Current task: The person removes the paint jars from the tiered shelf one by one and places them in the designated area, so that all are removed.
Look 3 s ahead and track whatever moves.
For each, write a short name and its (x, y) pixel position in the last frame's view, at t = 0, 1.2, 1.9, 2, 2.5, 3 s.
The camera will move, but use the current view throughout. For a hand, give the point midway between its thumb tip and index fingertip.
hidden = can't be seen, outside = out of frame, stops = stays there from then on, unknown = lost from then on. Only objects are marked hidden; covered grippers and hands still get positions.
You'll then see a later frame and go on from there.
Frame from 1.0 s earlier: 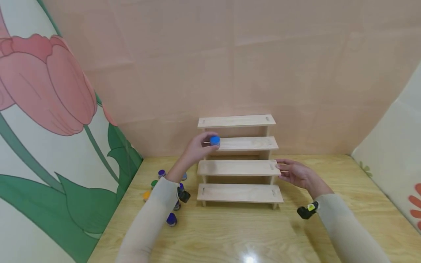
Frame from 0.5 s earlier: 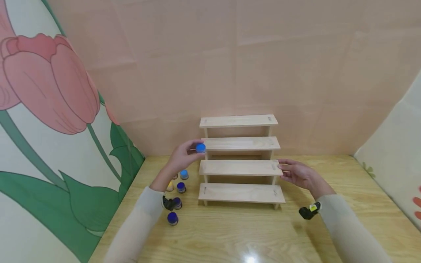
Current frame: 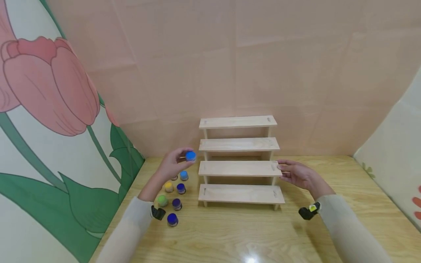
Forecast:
blue-lidded paint jar: (191, 156) (177, 176) (168, 192) (166, 194) (162, 202) (158, 206)
left hand: (202, 156) (188, 176) (179, 192) (178, 194) (173, 201) (169, 206)

